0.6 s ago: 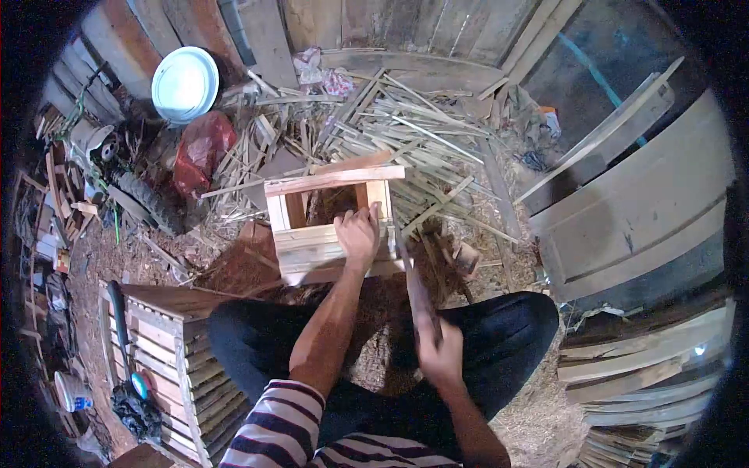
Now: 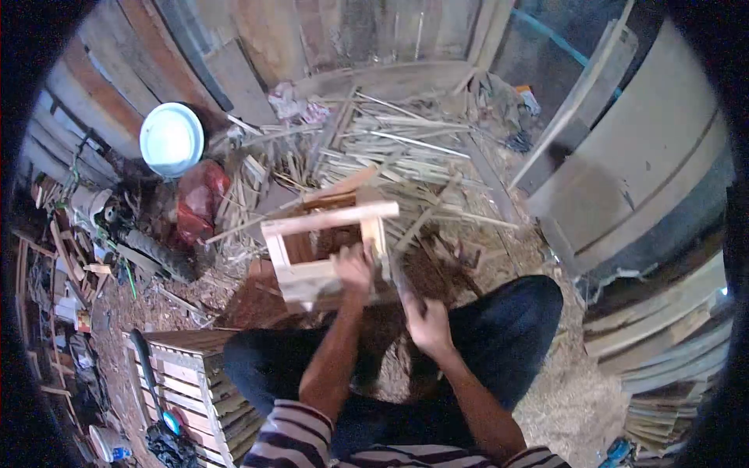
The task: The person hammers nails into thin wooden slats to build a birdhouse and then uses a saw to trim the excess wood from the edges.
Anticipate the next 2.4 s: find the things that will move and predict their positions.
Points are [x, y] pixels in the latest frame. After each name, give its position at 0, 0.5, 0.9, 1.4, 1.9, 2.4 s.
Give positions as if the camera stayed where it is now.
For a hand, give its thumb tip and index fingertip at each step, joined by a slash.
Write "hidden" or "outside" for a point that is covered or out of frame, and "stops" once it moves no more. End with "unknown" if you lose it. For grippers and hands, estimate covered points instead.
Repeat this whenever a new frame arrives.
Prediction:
hand saw: [401, 281] [401, 276] [396, 288] [384, 244] [410, 265] [398, 261]
left hand: [365, 241]/[362, 243] [362, 226]/[361, 232] [356, 217]/[355, 228] [356, 221]/[355, 232] [355, 215]/[353, 224] [356, 224]/[355, 235]
right hand: [404, 289]/[410, 306] [412, 298]/[414, 318] [399, 314]/[401, 325] [388, 270]/[396, 283] [426, 282]/[424, 302] [420, 269]/[421, 294]

